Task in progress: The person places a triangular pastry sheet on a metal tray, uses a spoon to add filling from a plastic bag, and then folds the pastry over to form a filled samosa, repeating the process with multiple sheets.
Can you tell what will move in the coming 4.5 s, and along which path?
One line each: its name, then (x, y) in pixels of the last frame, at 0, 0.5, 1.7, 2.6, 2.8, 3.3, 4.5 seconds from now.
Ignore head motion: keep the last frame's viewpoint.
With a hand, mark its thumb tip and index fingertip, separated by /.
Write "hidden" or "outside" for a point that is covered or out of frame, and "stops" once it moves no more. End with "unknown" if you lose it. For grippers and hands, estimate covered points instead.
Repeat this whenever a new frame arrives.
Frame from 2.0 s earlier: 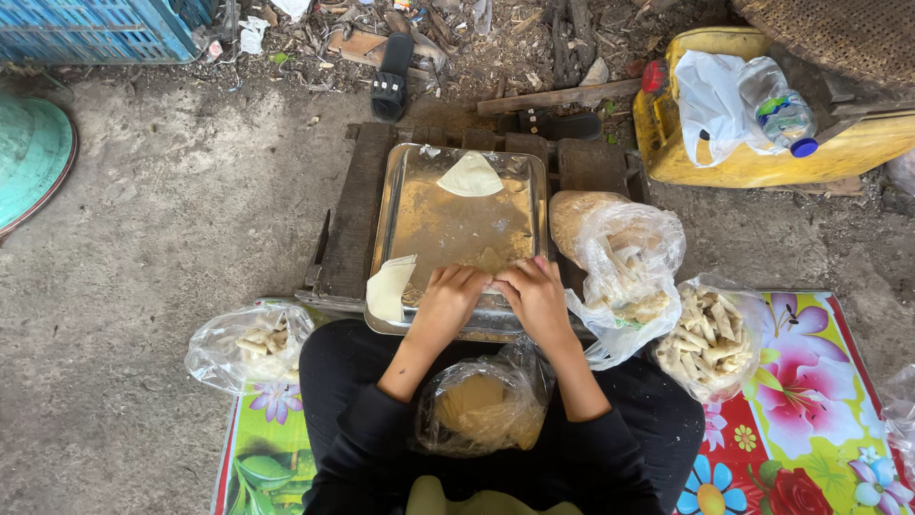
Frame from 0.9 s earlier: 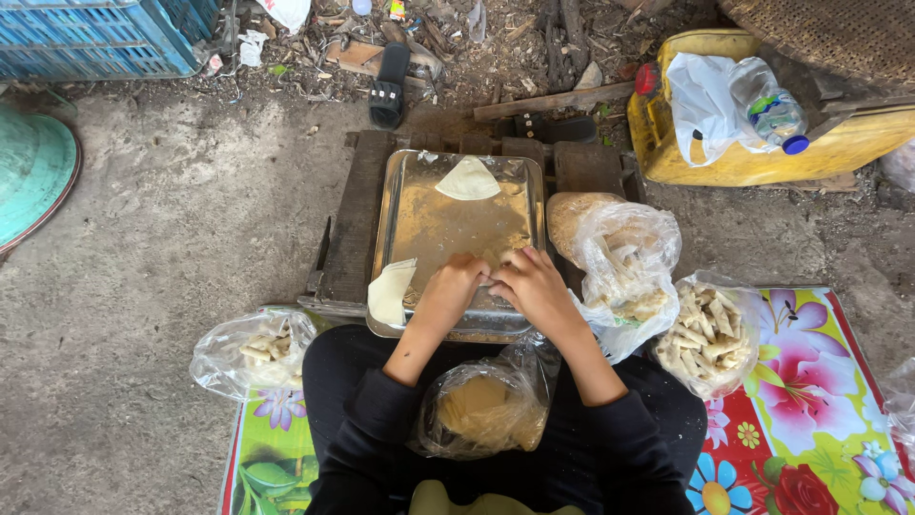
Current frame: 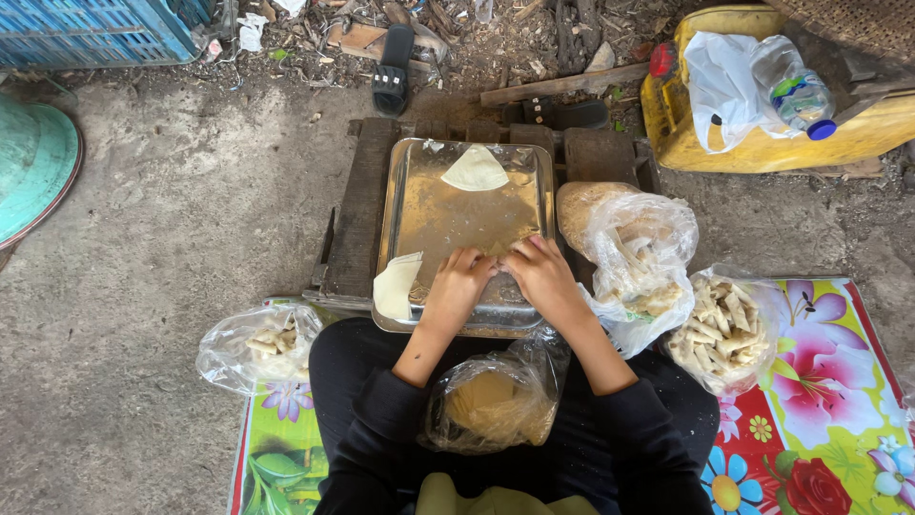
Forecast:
thin pastry sheet rolled around filling: (497, 262) (499, 261) (494, 249) (371, 289) (255, 366) hidden hidden
left hand: (494, 273)/(491, 262) (496, 272)/(494, 264) (494, 266)/(494, 246) (363, 309)/(360, 293) (268, 360)/(249, 346) (455, 251)/(457, 234) (470, 157)/(469, 153)
right hand: (508, 269)/(506, 259) (506, 266)/(506, 256) (504, 258)/(505, 241) (711, 282)/(715, 267) (708, 273)/(710, 260) (643, 277)/(650, 262) (691, 262)/(686, 259)

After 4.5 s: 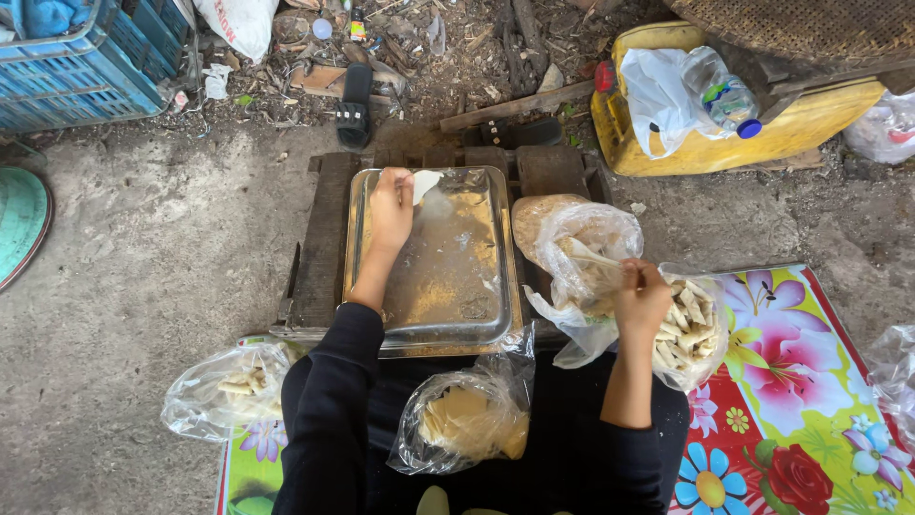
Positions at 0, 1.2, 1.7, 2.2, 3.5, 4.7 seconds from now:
triangular pastry sheet: (423, 183) (467, 294) (469, 294) (476, 295) (473, 291) (470, 285)
white plastic spoon: (595, 257) (510, 296) (494, 297) (592, 271) hidden hidden
left hand: (410, 180)/(409, 177) (439, 322)/(427, 304) (439, 317)/(435, 305) (455, 326)/(463, 307) (458, 328)/(465, 311) (458, 295)/(457, 288)
right hand: (631, 264)/(627, 262) (547, 295)/(539, 294) (527, 302)/(526, 298) (639, 289)/(631, 290) (487, 321)/(484, 299) (470, 289)/(476, 287)

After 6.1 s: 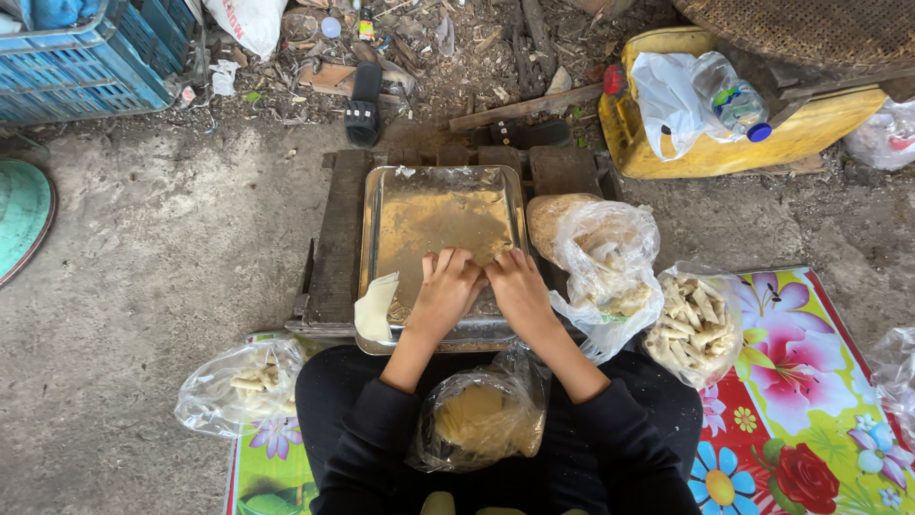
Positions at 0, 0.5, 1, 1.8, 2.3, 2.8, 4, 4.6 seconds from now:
triangular pastry sheet: (483, 267) (484, 274) (484, 265) (487, 256) (489, 255) (291, 342) hidden hidden
triangular pastry sheet: (376, 308) (376, 308) (376, 308) (376, 308) (376, 308) (376, 308) (428, 240) (422, 274)
left hand: (482, 284)/(476, 273) (477, 285)/(477, 279) (479, 277)/(480, 268) (479, 278)/(483, 257) (479, 262)/(483, 251) (287, 359)/(279, 351) (417, 254)/(414, 239) (398, 301)/(388, 284)
right hand: (498, 279)/(493, 272) (490, 282)/(490, 276) (489, 274)/(488, 262) (500, 258)/(490, 245) (623, 276)/(620, 260) (599, 279)/(592, 266) (576, 286)/(569, 269) (447, 295)/(445, 284)

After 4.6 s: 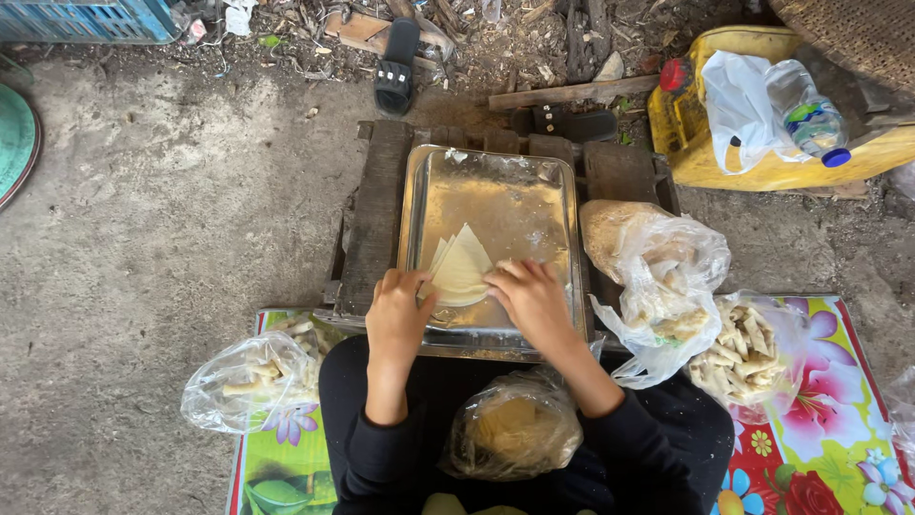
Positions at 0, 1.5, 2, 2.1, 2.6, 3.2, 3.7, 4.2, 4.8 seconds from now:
triangular pastry sheet: (462, 266) (492, 186) stops
triangular pastry sheet: (455, 275) (458, 282) (501, 155) (502, 188) (487, 219) (500, 217) stops
triangular pastry sheet: (449, 285) (450, 294) (461, 278) (462, 278) (463, 277) (503, 209) (491, 238) (494, 249) (494, 249)
left hand: (435, 294)/(426, 275) (435, 283)/(432, 277) (452, 311)/(449, 299) (451, 310)/(449, 300) (454, 298)/(449, 292) (481, 214)/(490, 201) (462, 242)/(465, 238) (453, 224)/(460, 199) (466, 223)/(464, 193)
right hand: (489, 292)/(487, 279) (466, 295)/(466, 277) (516, 175)/(519, 175) (509, 198)/(509, 201) (496, 247)/(492, 234) (516, 215)/(515, 207) (512, 264)/(505, 254) (571, 270)/(551, 248) (598, 304)/(574, 297)

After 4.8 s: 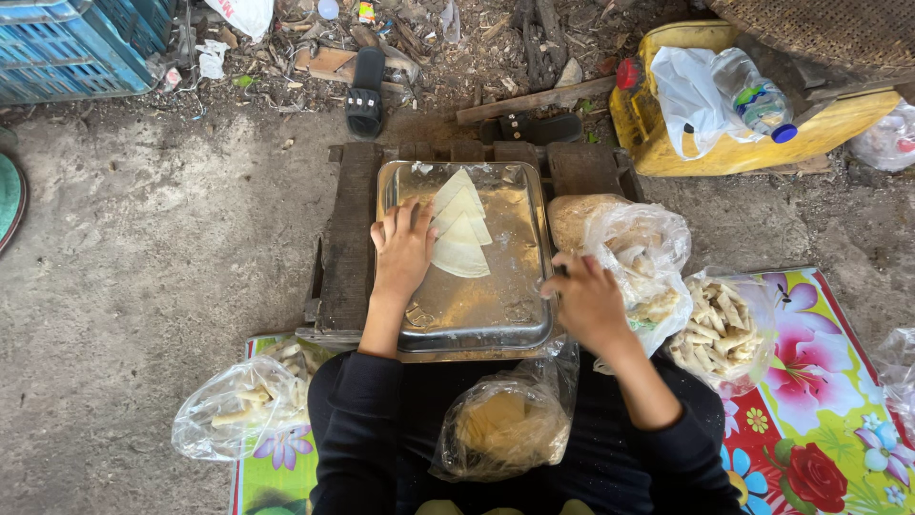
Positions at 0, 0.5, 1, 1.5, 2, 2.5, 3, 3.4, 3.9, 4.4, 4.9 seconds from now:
right hand: (567, 296)/(543, 292) (496, 251)/(462, 222) (507, 247)/(455, 225) (495, 191)/(456, 173) (555, 265)/(519, 242) (560, 299)/(523, 270) (490, 208)/(457, 183) (486, 185)/(455, 163) (511, 177)/(489, 144) (674, 338)/(660, 312) (676, 332)/(658, 315)

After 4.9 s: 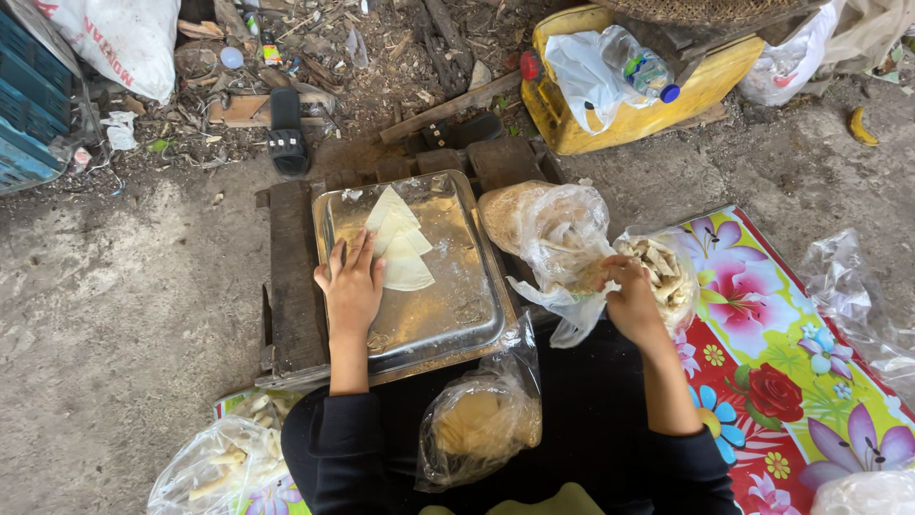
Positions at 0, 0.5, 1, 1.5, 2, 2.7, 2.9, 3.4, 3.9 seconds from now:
left hand: (382, 261)/(370, 235) (378, 262)/(367, 237) (382, 261)/(368, 237) (383, 261)/(369, 235) (382, 260)/(370, 237) (404, 293)/(400, 273) (403, 290)/(399, 273) (401, 287)/(398, 272) (383, 278)/(379, 264)
right hand: (616, 296)/(597, 284) (451, 255)/(416, 253) (432, 232)/(390, 215) (418, 212)/(379, 195) (514, 211)/(490, 183) (562, 260)/(557, 242) (566, 255)/(560, 238) (579, 227)/(575, 228) (626, 245)/(620, 243)

